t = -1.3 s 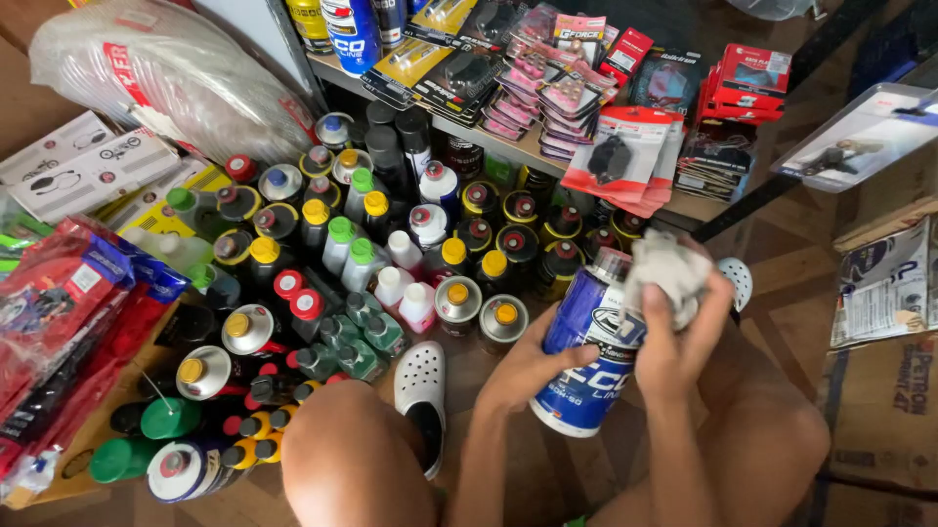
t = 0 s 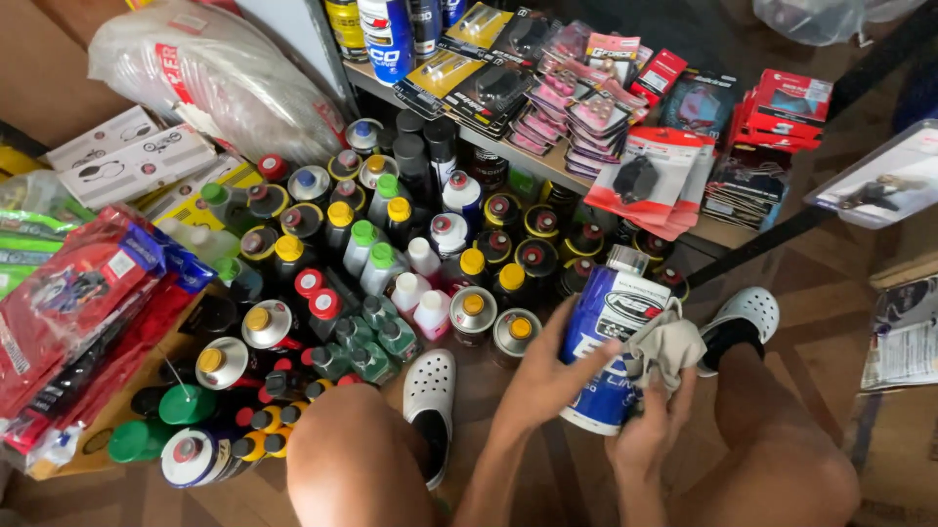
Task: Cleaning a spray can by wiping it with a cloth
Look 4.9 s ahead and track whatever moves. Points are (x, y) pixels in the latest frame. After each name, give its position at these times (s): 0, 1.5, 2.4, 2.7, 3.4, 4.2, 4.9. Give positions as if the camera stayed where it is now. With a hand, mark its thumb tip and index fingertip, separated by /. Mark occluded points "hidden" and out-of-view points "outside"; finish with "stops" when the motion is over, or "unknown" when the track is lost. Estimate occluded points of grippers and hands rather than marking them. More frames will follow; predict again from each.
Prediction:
blue and white oil can: (613, 346) (614, 349) (586, 341) (609, 324) (582, 348) (607, 353) (585, 321)
off-white wiping cloth: (664, 348) (688, 327) (621, 403) (627, 394) (625, 386) (636, 432) (587, 397)
left hand: (613, 347)/(575, 301) (620, 377)/(603, 301) (548, 352)/(576, 312) (604, 360)/(577, 292) (543, 355)/(564, 320) (576, 365)/(578, 313) (569, 420)/(556, 305)
right hand: (649, 376)/(677, 333) (659, 353)/(697, 312) (577, 442)/(622, 394) (585, 418)/(630, 377) (622, 419)/(620, 387) (579, 463)/(650, 425) (618, 459)/(613, 419)

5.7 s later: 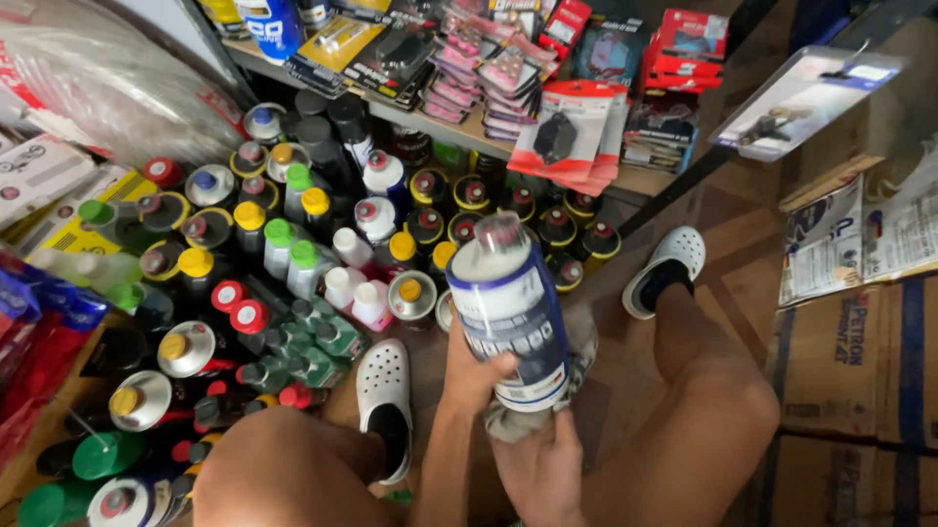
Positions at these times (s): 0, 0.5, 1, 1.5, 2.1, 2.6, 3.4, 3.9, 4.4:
blue and white oil can: (510, 316) (520, 324) (570, 384) (541, 324) (617, 389) (605, 390) (574, 358) (531, 338) (514, 330)
off-white wiping cloth: (564, 373) (578, 379) (617, 294) (605, 317) (715, 394) (668, 365) (630, 337) (542, 326) (520, 311)
left hand: (517, 363)/(495, 292) (535, 379)/(502, 286) (566, 438)/(570, 337) (570, 385)/(523, 285) (584, 462)/(594, 335) (601, 441)/(607, 335) (578, 392)/(556, 319) (551, 365)/(513, 311) (540, 330)/(500, 317)
right hand: (555, 394)/(529, 365) (583, 406)/(564, 377) (644, 271)/(648, 250) (591, 356)/(609, 346) (685, 385)/(685, 317) (657, 385)/(673, 335) (590, 342)/(629, 345) (539, 348)/(552, 309) (519, 297)/(536, 280)

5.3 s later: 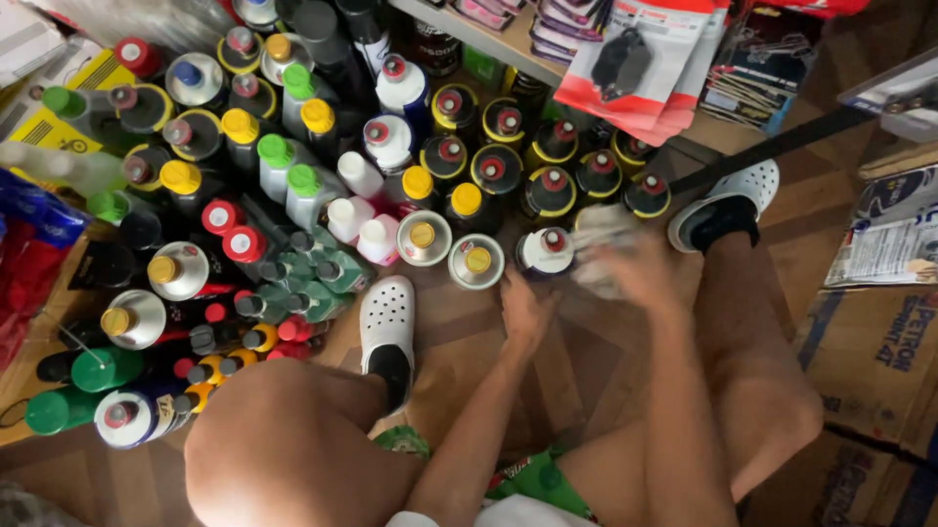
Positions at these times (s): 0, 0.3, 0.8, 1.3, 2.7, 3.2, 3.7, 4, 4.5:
off-white wiping cloth: (602, 246) (610, 239) (569, 254) (565, 263) (597, 223) (628, 238) (742, 322) (701, 251) (644, 271)
yellow and black oil can: (596, 233) (596, 233) (596, 233) (596, 233) (596, 233) (609, 238) (660, 340) (614, 311) (574, 279)
left hand: (559, 293)/(513, 265) (562, 280)/(526, 236) (559, 269)/(547, 233) (551, 265)/(529, 228) (587, 332)/(557, 297) (569, 332)/(545, 295) (641, 364)/(631, 258) (621, 331)/(605, 232) (570, 282)/(560, 239)
right hand: (598, 254)/(596, 242) (602, 262)/(624, 236) (567, 280)/(573, 237) (556, 284)/(578, 245) (571, 240)/(615, 199) (595, 237)/(640, 219) (642, 347)/(687, 260) (658, 279)/(671, 242) (593, 335)/(602, 288)

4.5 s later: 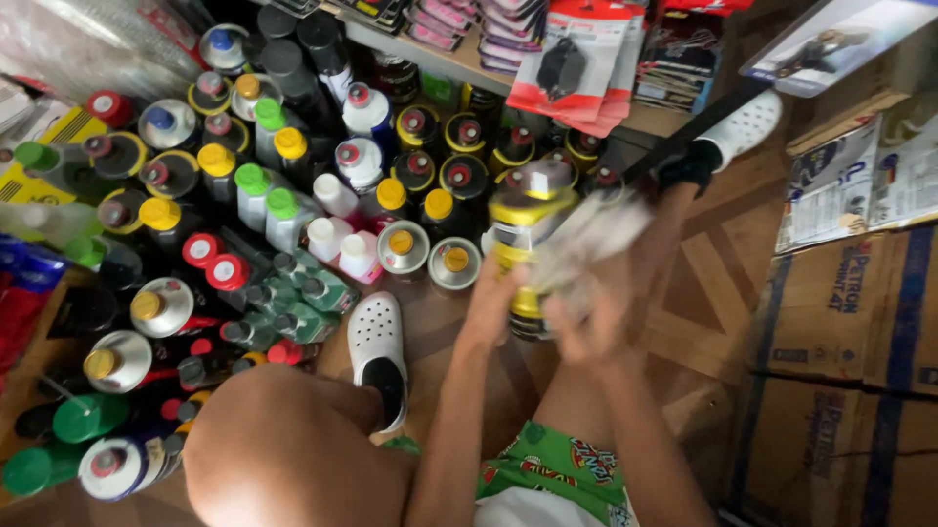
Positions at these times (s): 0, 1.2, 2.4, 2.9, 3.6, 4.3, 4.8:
off-white wiping cloth: (589, 242) (572, 198) (558, 161) (558, 170) (562, 196) (502, 233) (570, 197)
yellow and black oil can: (531, 246) (498, 253) (494, 216) (485, 227) (481, 218) (452, 190) (507, 248)
left hand: (533, 266)/(520, 237) (508, 244)/(484, 203) (484, 215)/(454, 184) (482, 223)/(450, 191) (445, 217)/(460, 197) (477, 229)/(435, 184) (512, 260)/(482, 205)
right hand: (557, 303)/(558, 262) (553, 240)/(582, 177) (513, 208)/(552, 172) (497, 231)/(544, 181) (525, 262)/(544, 204) (493, 276)/(503, 229) (523, 263)/(554, 187)

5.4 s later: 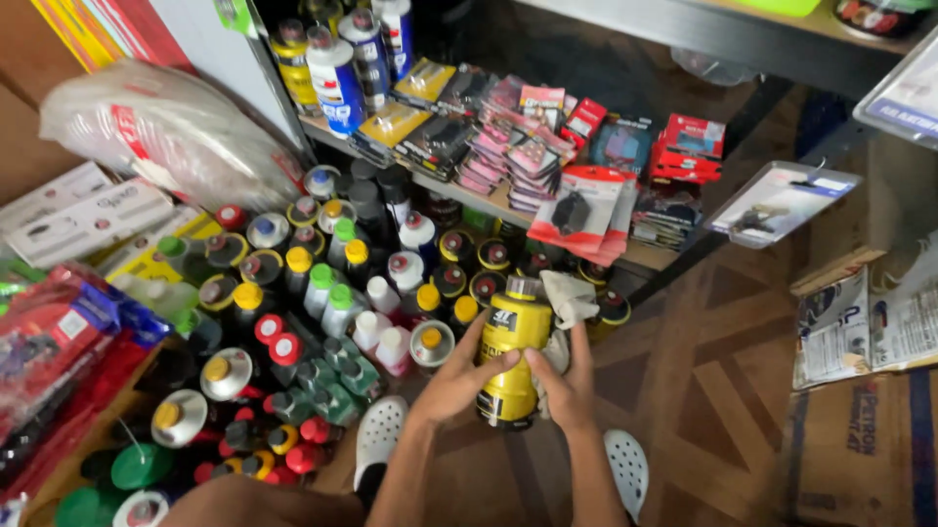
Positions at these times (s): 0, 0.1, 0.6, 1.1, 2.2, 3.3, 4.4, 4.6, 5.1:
off-white wiping cloth: (566, 307) (570, 299) (548, 300) (568, 318) (547, 296) (542, 297) (562, 293) (554, 288) (531, 325)
yellow and black oil can: (514, 354) (512, 350) (490, 338) (507, 320) (488, 329) (492, 337) (493, 300) (513, 321) (483, 324)
left hand: (526, 351)/(492, 311) (525, 342)/(492, 309) (507, 326)/(462, 301) (499, 322)/(473, 285) (492, 350)/(480, 289) (505, 365)/(486, 307) (523, 353)/(483, 281) (534, 376)/(505, 297) (524, 365)/(475, 291)
right hand: (513, 353)/(561, 298) (533, 355)/(557, 304) (521, 358)/(527, 313) (513, 360)/(552, 320) (527, 353)/(541, 297) (527, 325)/(551, 298) (547, 346)/(548, 300) (563, 324)/(563, 284) (513, 374)/(531, 368)

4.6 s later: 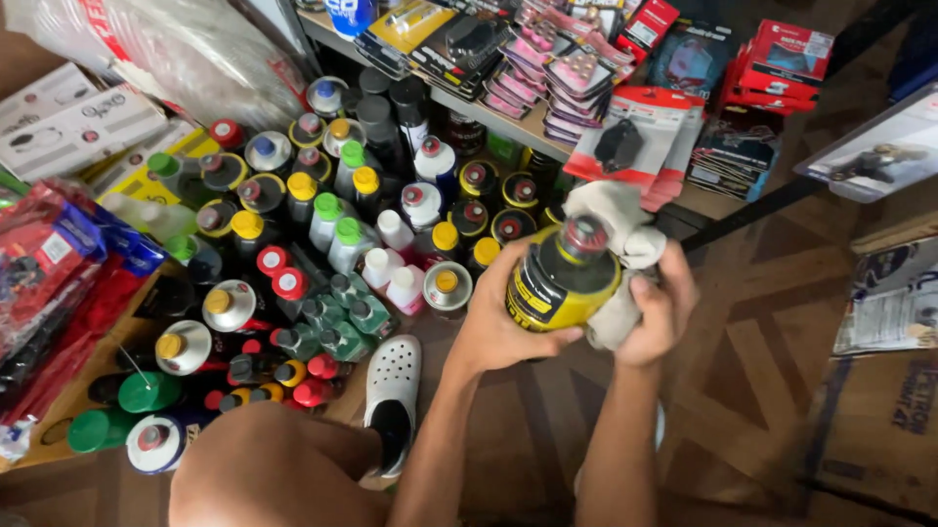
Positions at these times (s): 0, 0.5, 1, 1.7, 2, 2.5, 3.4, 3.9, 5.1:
off-white wiping cloth: (616, 242) (586, 286) (576, 252) (614, 282) (616, 299) (571, 287) (584, 334) (632, 289) (561, 313)
yellow and black oil can: (563, 278) (526, 278) (587, 350) (543, 282) (544, 290) (531, 307) (533, 288) (537, 308) (518, 347)
left hand: (582, 342)/(555, 249) (570, 328)/(520, 240) (575, 398)/(589, 304) (580, 337)/(528, 248) (572, 346)/(526, 253) (560, 331)/(524, 250) (570, 337)/(516, 255) (571, 365)/(524, 270) (544, 389)/(524, 286)
right hand: (623, 286)/(626, 238) (561, 342)/(580, 334) (635, 282)/(659, 248) (572, 307)/(592, 326) (578, 326)/(601, 328) (549, 315)/(542, 316) (547, 356)/(554, 345) (606, 323)/(604, 324) (583, 343)/(574, 306)

